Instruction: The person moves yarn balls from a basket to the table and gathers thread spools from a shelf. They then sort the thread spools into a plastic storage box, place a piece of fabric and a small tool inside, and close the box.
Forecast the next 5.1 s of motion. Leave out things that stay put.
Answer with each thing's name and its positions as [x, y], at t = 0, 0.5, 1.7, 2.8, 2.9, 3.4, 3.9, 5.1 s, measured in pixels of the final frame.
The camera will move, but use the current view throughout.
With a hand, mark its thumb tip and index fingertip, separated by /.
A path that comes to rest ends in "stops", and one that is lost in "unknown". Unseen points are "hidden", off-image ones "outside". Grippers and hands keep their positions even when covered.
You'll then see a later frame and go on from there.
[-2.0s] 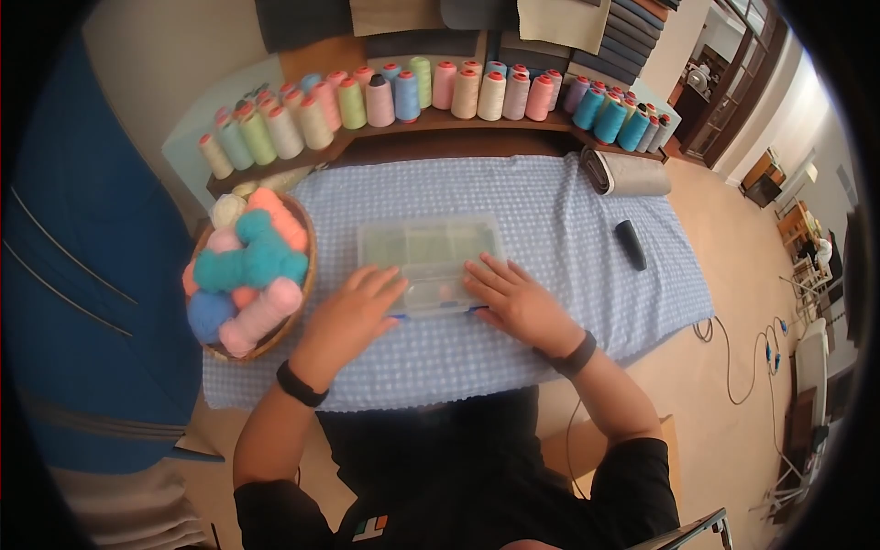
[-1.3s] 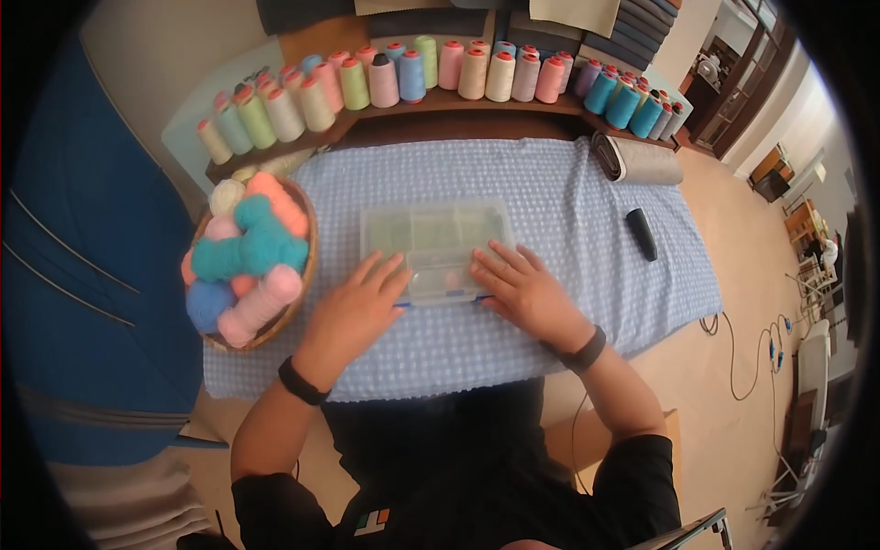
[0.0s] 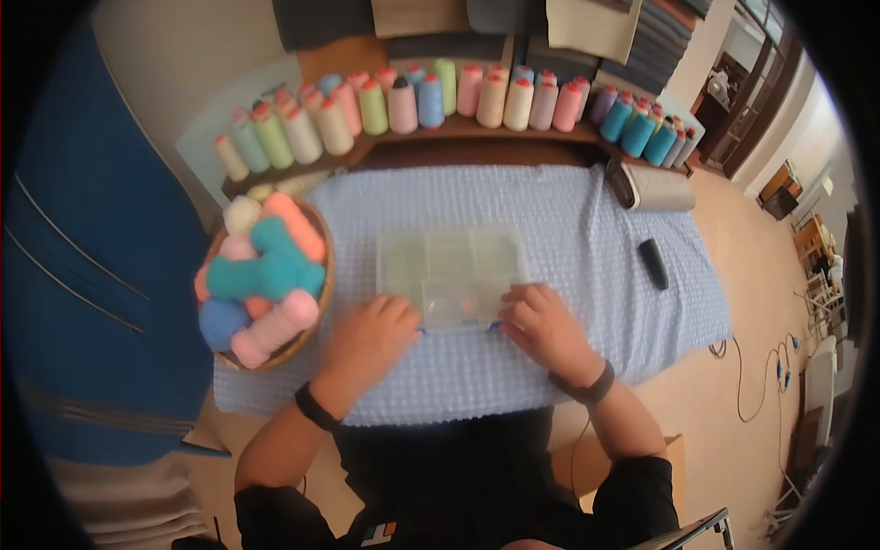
large clear plastic storage box with blue latches: [452, 278] [453, 282] [453, 282] [437, 246] [434, 223] [418, 171] hidden [410, 161]
left hand: [417, 338]/[410, 325] [403, 380]/[374, 327] [415, 383]/[388, 337] [411, 384]/[387, 340] [413, 383]/[394, 344] [417, 385]/[406, 355] [417, 385]/[407, 358] [418, 389]/[413, 370]
right hand: [507, 329]/[507, 316] [519, 348]/[542, 295] [509, 354]/[533, 305] [455, 289]/[443, 247] [449, 260]/[440, 220] [428, 202]/[419, 169] unknown

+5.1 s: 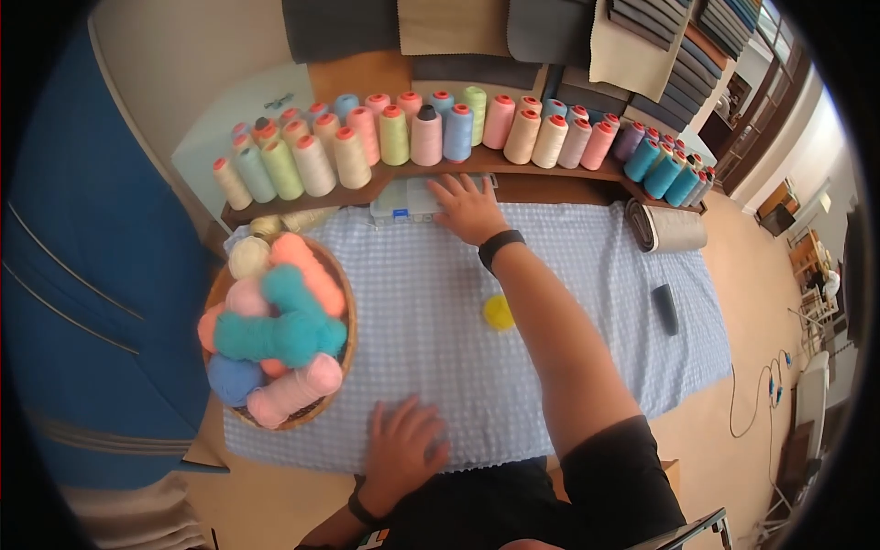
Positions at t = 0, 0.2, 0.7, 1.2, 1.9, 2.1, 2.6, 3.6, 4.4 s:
large clear plastic storage box with blue latches: [432, 197] [434, 195] [436, 198] [446, 214] [457, 217] [458, 251] [459, 283] [441, 208] [439, 203]
right hand: [438, 217]/[431, 182] [439, 218]/[432, 182] [441, 226]/[436, 188] [463, 248]/[451, 215] [487, 238]/[482, 215] [486, 271]/[480, 248] [486, 319]/[479, 302] [457, 234]/[444, 214] [458, 232]/[441, 209]

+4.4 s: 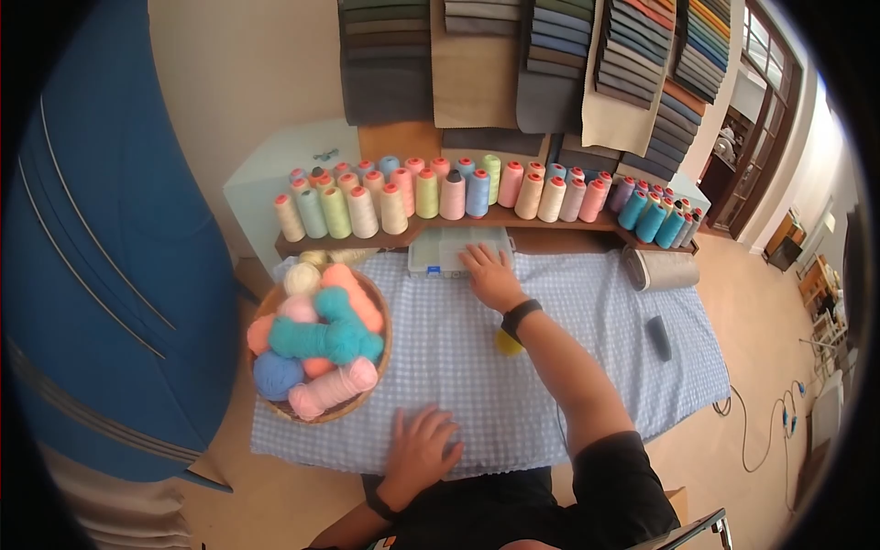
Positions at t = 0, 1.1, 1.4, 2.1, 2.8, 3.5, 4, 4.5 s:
large clear plastic storage box with blue latches: [461, 250] [471, 256] [502, 270] [537, 359] [495, 390] stops
small clear plastic case: hidden hidden hidden [553, 377] [507, 408] stops
small round yellow disc: [510, 340] [510, 340] [510, 340] [510, 340] [510, 340] [510, 340] [518, 323] [623, 334]
left hand: [459, 445]/[453, 429] [459, 445]/[455, 430] [457, 444]/[453, 431] [448, 443]/[442, 423] [465, 446]/[455, 409] stops
right hand: [476, 274]/[463, 255] [503, 282]/[506, 251] [536, 297]/[540, 268] [581, 397]/[588, 363] [537, 430]/[546, 396] [513, 324]/[508, 316] [526, 322]/[521, 313] [629, 330]/[629, 317]

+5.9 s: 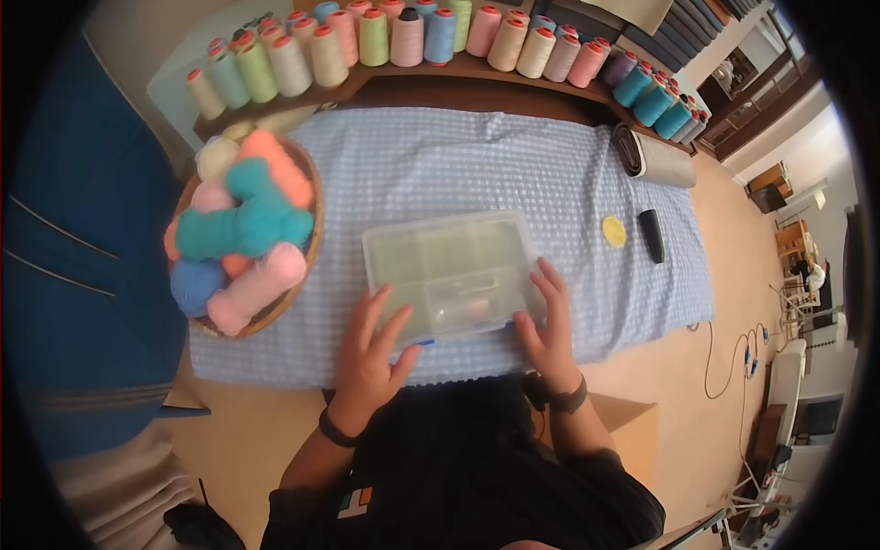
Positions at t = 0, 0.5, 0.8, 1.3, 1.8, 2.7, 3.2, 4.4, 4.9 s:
right hand: [516, 314]/[530, 276] [511, 321]/[520, 277] [512, 324]/[517, 284] [514, 320]/[517, 288] [511, 324]/[513, 292] [513, 326]/[511, 293] [513, 325]/[513, 308] [511, 336]/[516, 332] [453, 355]/[452, 347]

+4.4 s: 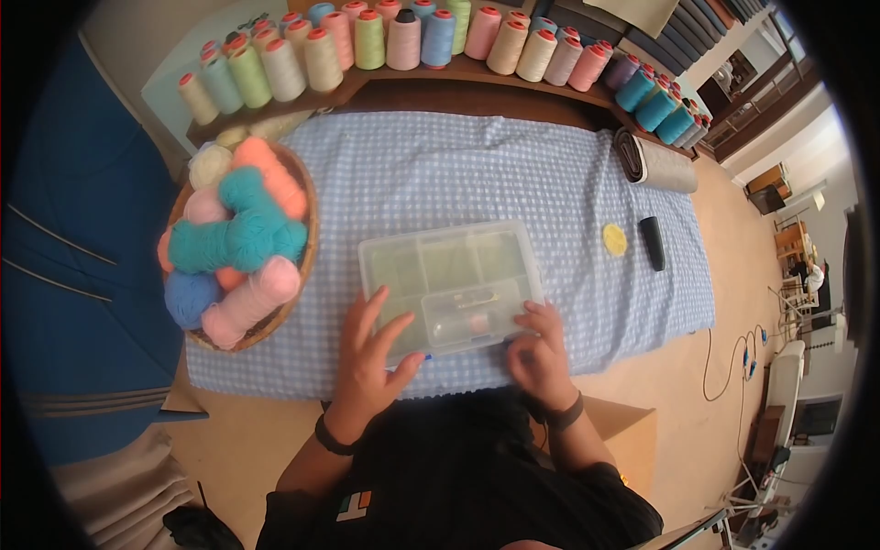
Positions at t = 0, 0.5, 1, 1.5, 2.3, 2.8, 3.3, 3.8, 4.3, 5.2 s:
right hand: [509, 349]/[515, 346] [451, 370]/[450, 363] [446, 375]/[423, 362] [428, 367]/[430, 367] [501, 349]/[509, 296] [504, 345]/[509, 295] [512, 334]/[531, 282] [530, 184]/[545, 160] [515, 193]/[517, 164] [534, 315]/[542, 295]

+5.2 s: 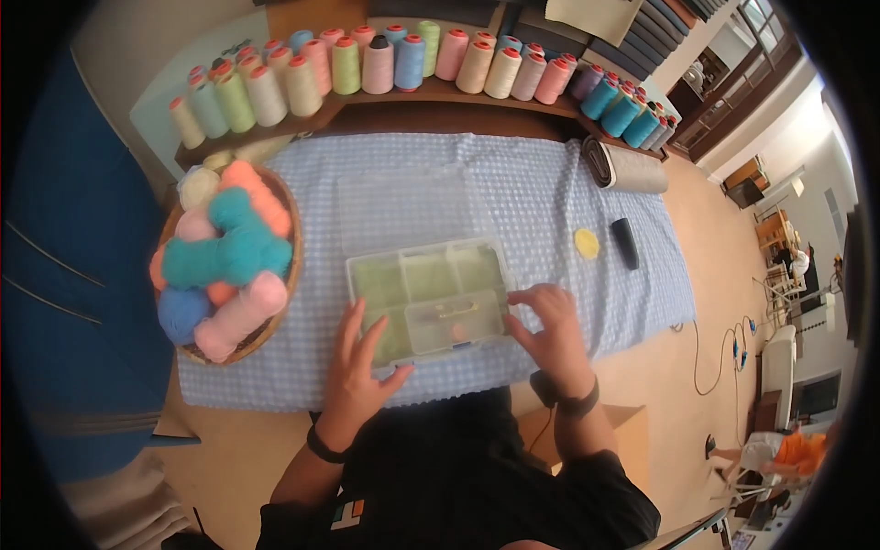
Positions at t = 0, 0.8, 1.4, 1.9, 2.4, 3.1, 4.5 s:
small clear plastic case: [455, 322] [445, 325] [428, 328] [420, 342] stops
left hand: [405, 364]/[383, 318] [402, 366]/[391, 331] [402, 363]/[375, 326] stops
right hand: [509, 317]/[515, 297] [471, 349]/[483, 306] [458, 356]/[470, 296] [444, 369]/[451, 304] [430, 374]/[427, 321] [432, 372]/[433, 352] [431, 375]/[435, 362]

